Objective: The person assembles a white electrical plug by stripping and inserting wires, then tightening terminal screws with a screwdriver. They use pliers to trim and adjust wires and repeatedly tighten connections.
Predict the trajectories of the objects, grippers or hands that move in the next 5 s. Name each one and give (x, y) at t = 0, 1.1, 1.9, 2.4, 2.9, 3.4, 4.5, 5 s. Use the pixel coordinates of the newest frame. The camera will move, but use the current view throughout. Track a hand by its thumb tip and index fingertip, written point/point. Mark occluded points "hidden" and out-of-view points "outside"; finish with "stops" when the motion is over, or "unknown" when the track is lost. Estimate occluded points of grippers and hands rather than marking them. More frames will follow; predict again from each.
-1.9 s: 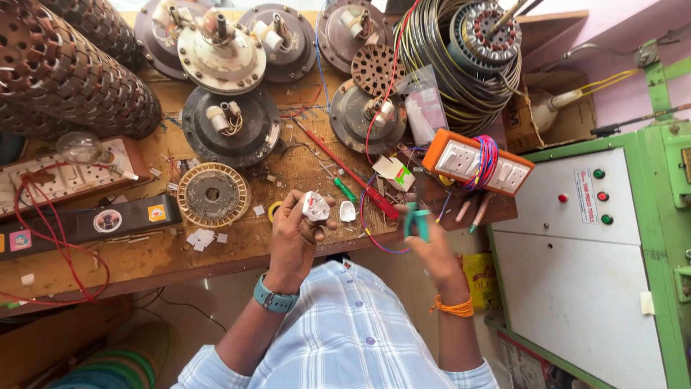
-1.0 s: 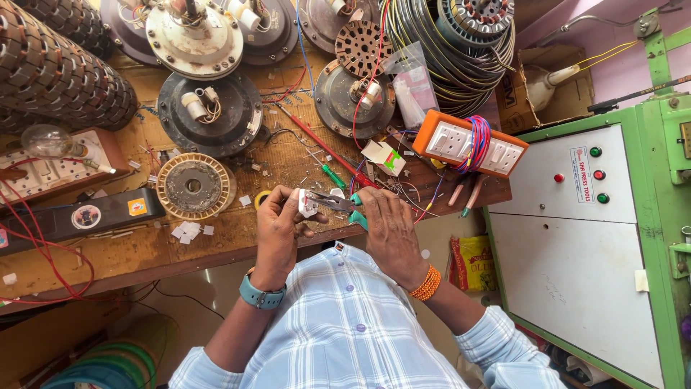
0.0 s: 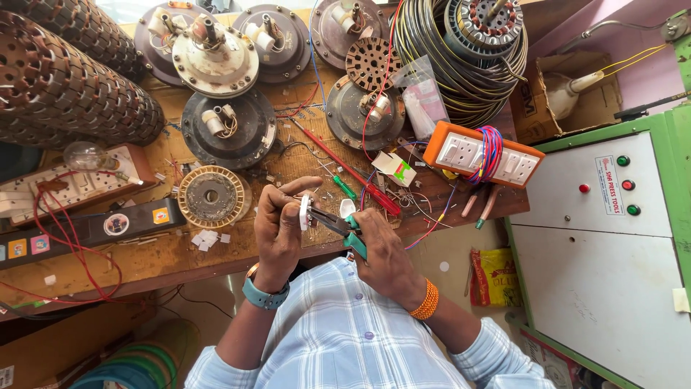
white electrical plug: (306, 213) (388, 191) (398, 175) (389, 196) (374, 207) (358, 192) (442, 206) (416, 207)
teal-handled pliers: (344, 229) (442, 201) (436, 205) (421, 214) (422, 230) (448, 197) (493, 192) (477, 175)
left hand: (293, 207)/(294, 205) (377, 183)/(381, 186) (398, 180)/(386, 172) (382, 199)/(380, 200) (370, 214)/(371, 206) (344, 180)/(360, 182) (435, 192)/(447, 204) (406, 194)/(422, 197)
right hand: (353, 241)/(352, 218) (436, 222)/(431, 176) (412, 220)/(416, 209) (412, 223)/(414, 201) (406, 243)/(407, 218) (425, 225)/(412, 199) (478, 215)/(469, 195) (459, 187)/(471, 164)

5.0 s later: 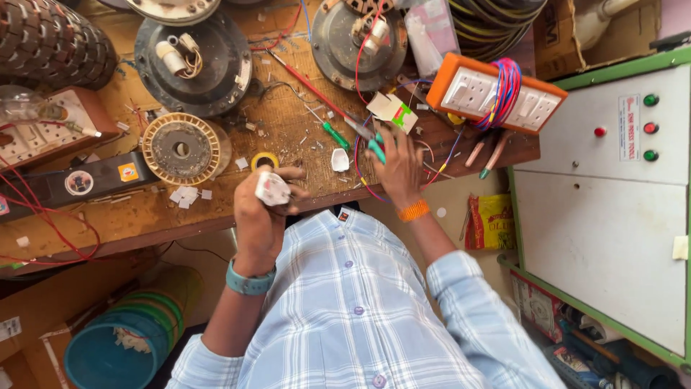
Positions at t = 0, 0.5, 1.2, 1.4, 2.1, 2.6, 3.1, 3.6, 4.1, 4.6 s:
white electrical plug: (272, 189) (318, 188) (323, 150) (327, 154) (335, 150) (326, 136) (326, 138) (328, 145) (337, 146) (314, 136)
teal-handled pliers: (370, 138) (414, 97) stops
green-handled screwdriver: (330, 130) (348, 141) (380, 160) (383, 164) (391, 154) (384, 134) (372, 128) (361, 134) (375, 135) (378, 119)
left hand: (256, 170)/(282, 173) (302, 173)/(321, 177) (310, 125)/(332, 148) (316, 127)/(337, 152) (325, 121)/(340, 151) (313, 110)/(334, 133) (308, 113)/(336, 133) (310, 121)/(334, 138) (318, 122)/(343, 135) (292, 116)/(326, 131)
right hand: (365, 150)/(379, 119) (357, 133)/(352, 114) (373, 171)/(373, 147) (376, 173)/(375, 150) (387, 167)/(401, 163) (380, 137)/(394, 129) (343, 130)/(356, 116) (345, 136)/(341, 123) (354, 137)/(354, 119) (369, 126)/(365, 94)

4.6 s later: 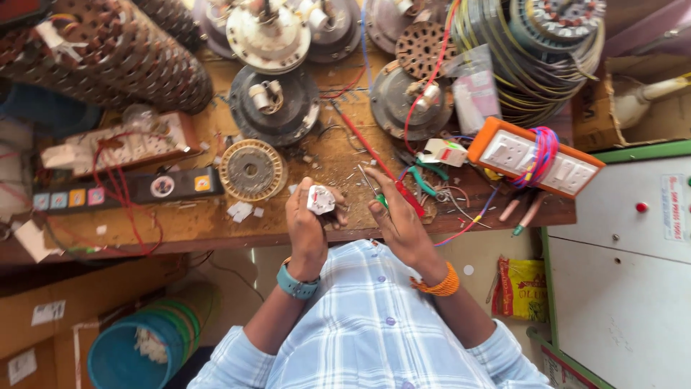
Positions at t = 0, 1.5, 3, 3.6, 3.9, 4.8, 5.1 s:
white electrical plug: (321, 200) (327, 226) (339, 234) (344, 239) (350, 236) (343, 218) (354, 210)
teal-handled pliers: (420, 171) (420, 171) (420, 171) (420, 171) (420, 171) (439, 171) (440, 166)
green-handled screwdriver: (378, 194) (370, 247) (382, 262) (394, 269) (430, 255) (411, 133) (411, 133)
left hand: (304, 181)/(332, 197) (310, 201)/(334, 219) (327, 213)/(346, 227) (331, 217)/(352, 231) (327, 215)/(351, 217) (328, 203)/(348, 210) (335, 207)/(354, 202)
right hand: (369, 200)/(369, 171) (372, 250)/(369, 230) (385, 263)/(379, 260) (385, 281)/(397, 263) (413, 262)/(414, 249) (440, 171)/(438, 159) (441, 188)/(446, 154)

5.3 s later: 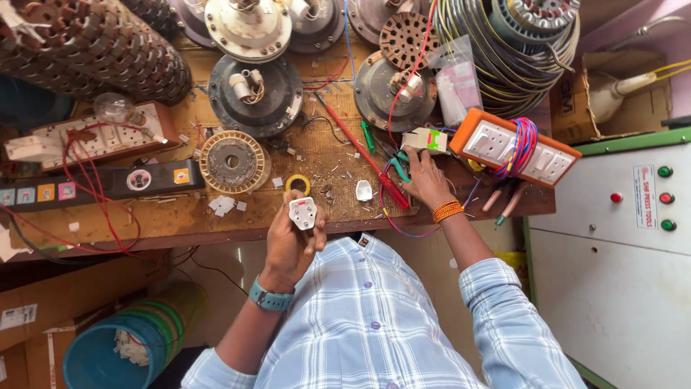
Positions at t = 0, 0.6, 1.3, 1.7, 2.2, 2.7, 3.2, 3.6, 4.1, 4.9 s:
white electrical plug: (303, 213) (328, 190) (345, 195) (347, 193) (351, 179) (351, 186) (352, 181) (340, 170) (325, 165) (312, 190)
teal-handled pliers: (396, 160) (425, 176) (392, 210) (380, 208) (385, 206) (391, 203) (394, 195) (387, 191) (370, 194) (355, 201)
small white and green carton: (425, 140) (403, 153) (385, 141) stops
left hand: (284, 193)/(304, 200) (317, 188)/(330, 193) (334, 192)/(347, 196) (338, 189)/(343, 198) (349, 187)/(351, 184) (344, 187)/(336, 205) (342, 179)/(341, 200) (334, 173)/(339, 180) (320, 172)/(323, 171) (309, 198)/(311, 171)
right hand: (399, 182)/(405, 143) (417, 178)/(416, 157) (385, 224)/(389, 186) (384, 228)/(387, 188) (367, 232)/(391, 196) (371, 222)/(397, 190) (389, 204)/(401, 178) (391, 201)/(399, 179) (371, 205)/(379, 181) (363, 204)/(366, 186)

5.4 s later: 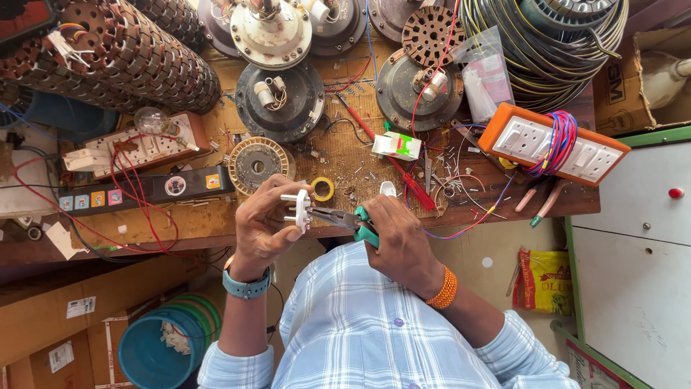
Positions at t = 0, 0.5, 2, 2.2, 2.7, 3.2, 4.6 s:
white electrical plug: (302, 211) (288, 188) (303, 191) (305, 193) (309, 201) (297, 205) (288, 199)
teal-handled pliers: (351, 221) (370, 208) (352, 209) (355, 211) (358, 213) (348, 213) (343, 206)
left hand: (301, 232)/(308, 186) (281, 205)/(292, 171) (303, 208)/(312, 174) (308, 216)/(314, 175) (309, 224)/(315, 182) (293, 226)/(303, 185) (297, 214)/(290, 176)
right hand: (367, 230)/(364, 208) (367, 217)/(376, 205) (357, 220)/(363, 201) (365, 223)/(366, 202) (370, 226)/(366, 195) (364, 227)/(352, 178) (362, 216)/(354, 192)

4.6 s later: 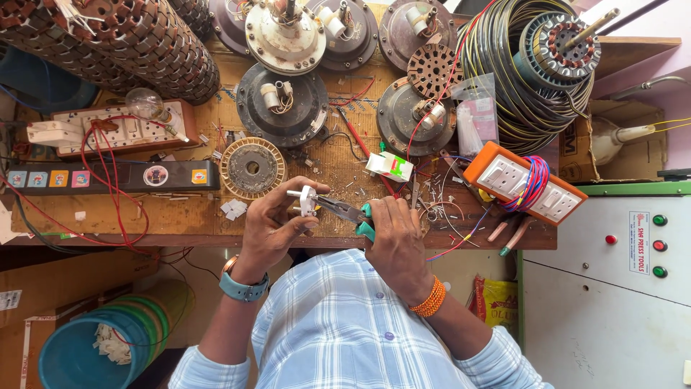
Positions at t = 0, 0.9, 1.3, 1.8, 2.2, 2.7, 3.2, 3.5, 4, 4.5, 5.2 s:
white electrical plug: (308, 202) (303, 203) (303, 201) (292, 215) (278, 222) (268, 211) (294, 209) (305, 213) (315, 215) (314, 206) (314, 192)
teal-handled pliers: (356, 216) (344, 224) (342, 223) (338, 222) (328, 225) (372, 231) (359, 218) (356, 218) (361, 216) (363, 212) (361, 207)
left hand: (316, 218)/(313, 179) (315, 223)/(310, 183) (314, 221)/(310, 178) (266, 207)/(278, 204) (270, 211)/(274, 216) (258, 201)/(268, 201) (280, 201)/(285, 208) (292, 204)/(298, 209) (304, 203)/(307, 213) (303, 192)/(309, 200) (311, 184)/(307, 178)
right hand: (374, 228)/(371, 204) (355, 240)/(351, 214) (351, 239)/(348, 220) (354, 238)/(340, 210) (342, 238)/(333, 209) (360, 237)/(359, 220) (374, 234)/(365, 186) (384, 233)/(365, 183) (394, 230)/(371, 184) (373, 220)/(379, 191) (374, 219)/(379, 199)

